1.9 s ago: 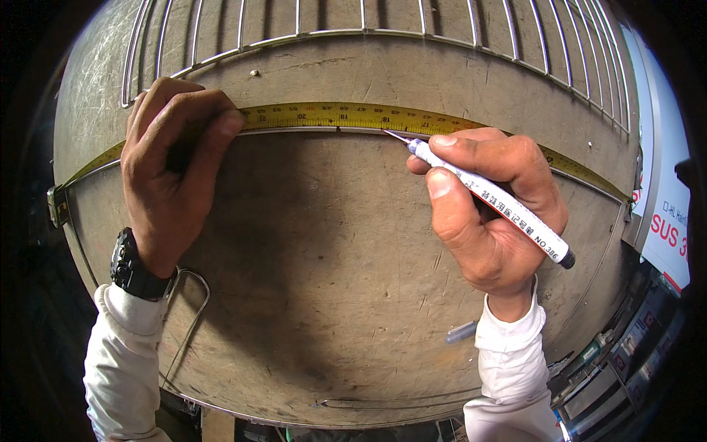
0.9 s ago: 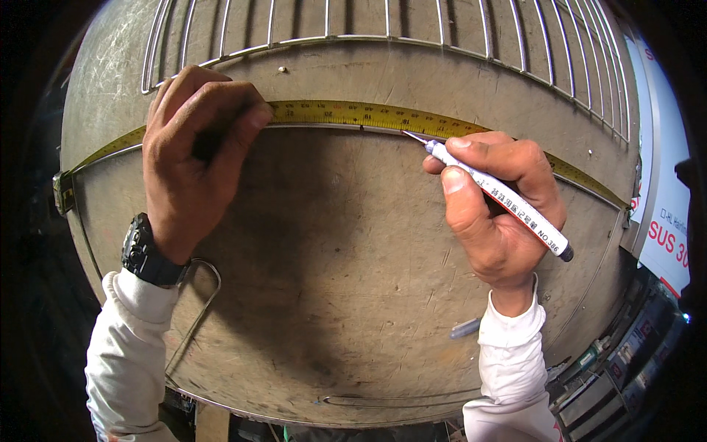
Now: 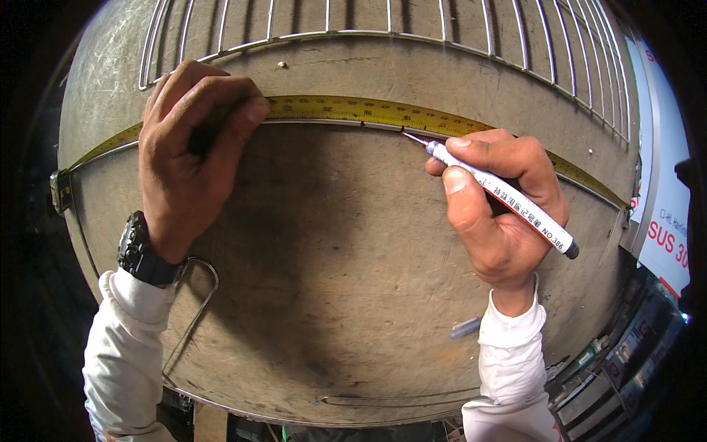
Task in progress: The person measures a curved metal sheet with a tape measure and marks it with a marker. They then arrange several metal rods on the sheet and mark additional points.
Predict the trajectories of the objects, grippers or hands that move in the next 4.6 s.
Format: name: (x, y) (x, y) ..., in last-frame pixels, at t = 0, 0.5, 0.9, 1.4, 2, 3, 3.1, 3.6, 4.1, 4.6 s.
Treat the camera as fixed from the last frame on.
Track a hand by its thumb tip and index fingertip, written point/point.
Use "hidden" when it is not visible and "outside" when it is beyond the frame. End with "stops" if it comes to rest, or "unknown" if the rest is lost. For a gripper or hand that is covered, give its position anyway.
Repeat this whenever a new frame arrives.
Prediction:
white long-nib marker: (504, 191) (503, 168) (491, 159) (502, 158) (505, 156) (502, 159) (504, 159) (504, 159) (509, 157) (511, 157)
yellow tape measure: (356, 109) (342, 107) (338, 103) (339, 103) (340, 101) (338, 110) (341, 110) (344, 105) stops
left hand: (257, 106)/(251, 94) (263, 106)/(254, 93) (272, 99)/(264, 84) (276, 99)/(266, 88) (223, 109)/(214, 89) (177, 122)/(167, 109) (177, 122)/(167, 110) (177, 119)/(169, 108) stops
right hand: (460, 175)/(460, 146) (477, 129)/(478, 106) (478, 124)/(470, 110) (483, 127)/(479, 109) (483, 127)/(480, 109) (484, 131)/(482, 112) (484, 130)/(483, 111) (487, 127)/(484, 112) (492, 124)/(493, 108) (490, 127)/(492, 111)

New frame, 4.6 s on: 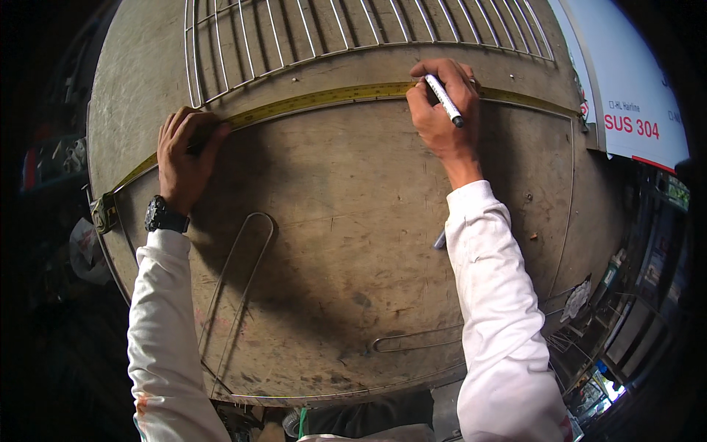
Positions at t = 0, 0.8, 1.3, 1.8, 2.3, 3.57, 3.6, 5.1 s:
white long-nib marker: (443, 97) (449, 93) (404, 119) (403, 120) (397, 113) (412, 97) (429, 89) (467, 93)
yellow tape measure: (334, 95) (322, 101) (317, 105) (315, 104) (313, 104) (311, 105) (311, 104) (320, 104)
right hand: (424, 85)/(420, 75) (426, 85)/(422, 68) (374, 116)/(373, 107) (372, 116)/(370, 106) (374, 113)/(365, 85) (388, 88)/(383, 72) (400, 81)/(397, 63) (452, 73)/(449, 53)

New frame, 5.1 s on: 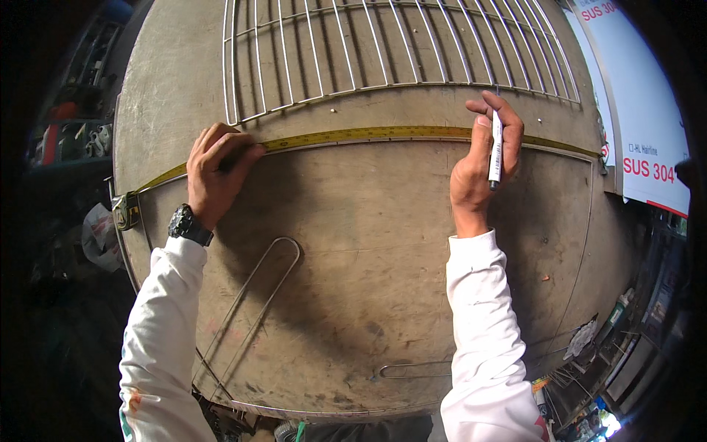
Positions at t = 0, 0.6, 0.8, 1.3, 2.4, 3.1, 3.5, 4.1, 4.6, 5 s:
white long-nib marker: (496, 141) (394, 161) (410, 142) (369, 161) (382, 140) (391, 137) (394, 136) (396, 135) (391, 137) (389, 141)
yellow tape measure: (353, 135) (339, 136) (334, 136) (323, 136) (320, 137) (315, 138) (322, 136) (329, 136) (327, 135) (320, 136)
left hand: (258, 150)/(250, 142) (264, 150)/(254, 143) (263, 150)/(254, 141) (266, 150)/(255, 141) (263, 152)/(253, 140) (157, 185)/(157, 177) (137, 191)/(137, 181) (129, 196)/(130, 187) stops
right hand: (484, 120)/(483, 99) (371, 154)/(368, 123) (383, 135)/(387, 112) (339, 155)/(343, 151) (360, 131)/(351, 126) (363, 131)/(359, 122) (365, 132)/(362, 122) (365, 132)/(363, 112) (359, 133)/(358, 113) (355, 133)/(354, 115)

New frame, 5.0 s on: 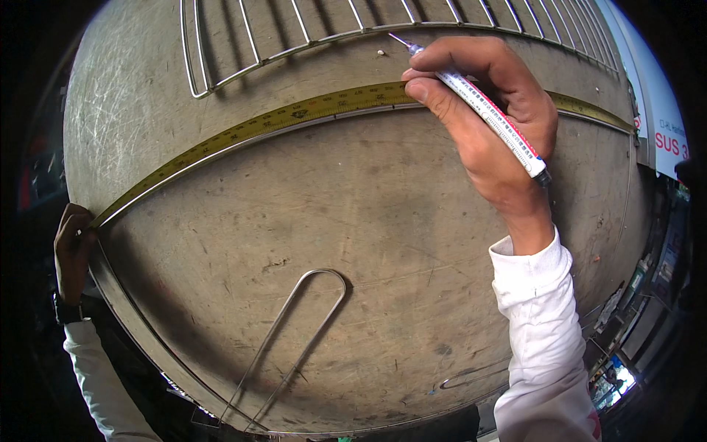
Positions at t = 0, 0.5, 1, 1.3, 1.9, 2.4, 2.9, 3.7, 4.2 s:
right hand: (418, 89)/(421, 59) (413, 94)/(419, 64) (418, 91)/(423, 57) (420, 90)/(423, 56) (436, 86)/(430, 57) (438, 86)/(434, 64) (444, 86)/(437, 57) (435, 84)/(433, 60) (434, 84)/(430, 60)

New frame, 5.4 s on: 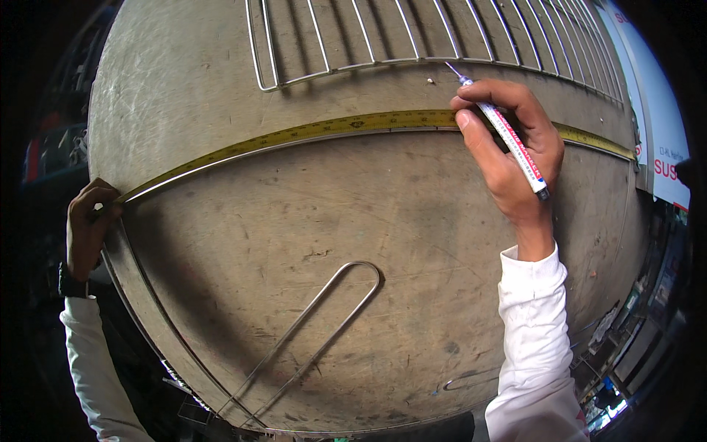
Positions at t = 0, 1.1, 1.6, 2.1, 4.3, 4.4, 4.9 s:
white long-nib marker: (506, 130) (464, 212) (461, 210) (442, 205) (434, 200) (433, 198) (388, 197)
yellow tape measure: (391, 119) (412, 111) (411, 101) (414, 104) (433, 111) (432, 111) (412, 108)
right hand: (468, 115)/(467, 95) (429, 211)/(438, 166) (440, 214)/(449, 175) (423, 203)/(433, 176) (415, 193)/(417, 167) (418, 198)/(420, 165) (359, 188)/(358, 159)

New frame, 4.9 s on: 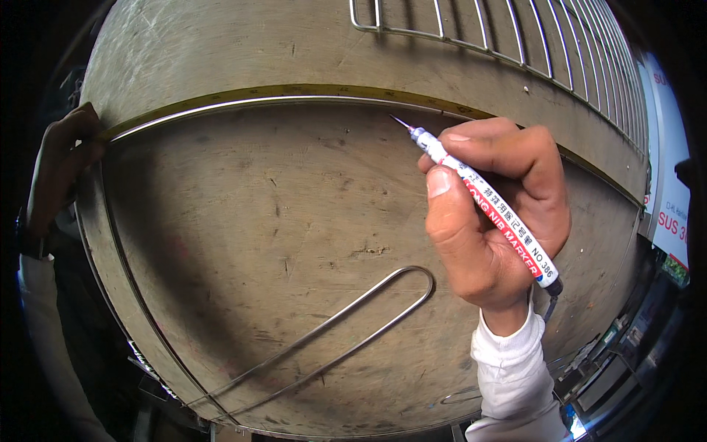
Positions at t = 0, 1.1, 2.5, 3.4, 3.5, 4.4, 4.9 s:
white long-nib marker: (487, 201) (488, 182) (464, 190) (440, 176) (441, 176) (367, 158) (369, 156)
yellow tape measure: (458, 108) (443, 101) (440, 98) (429, 91) (429, 91) (386, 75) (384, 74)
left hand: (97, 152)/(94, 145) (96, 151)/(93, 144) (101, 141)/(102, 128) (103, 139)/(105, 115) (102, 143)/(105, 117) (105, 138)/(103, 105) (106, 139)/(103, 106)
right hand: (447, 182)/(464, 147) (444, 158)/(458, 133) (414, 167)/(426, 138) (391, 154)/(397, 123) (396, 159)/(403, 123) (319, 146)/(320, 110) (324, 143)/(320, 111)

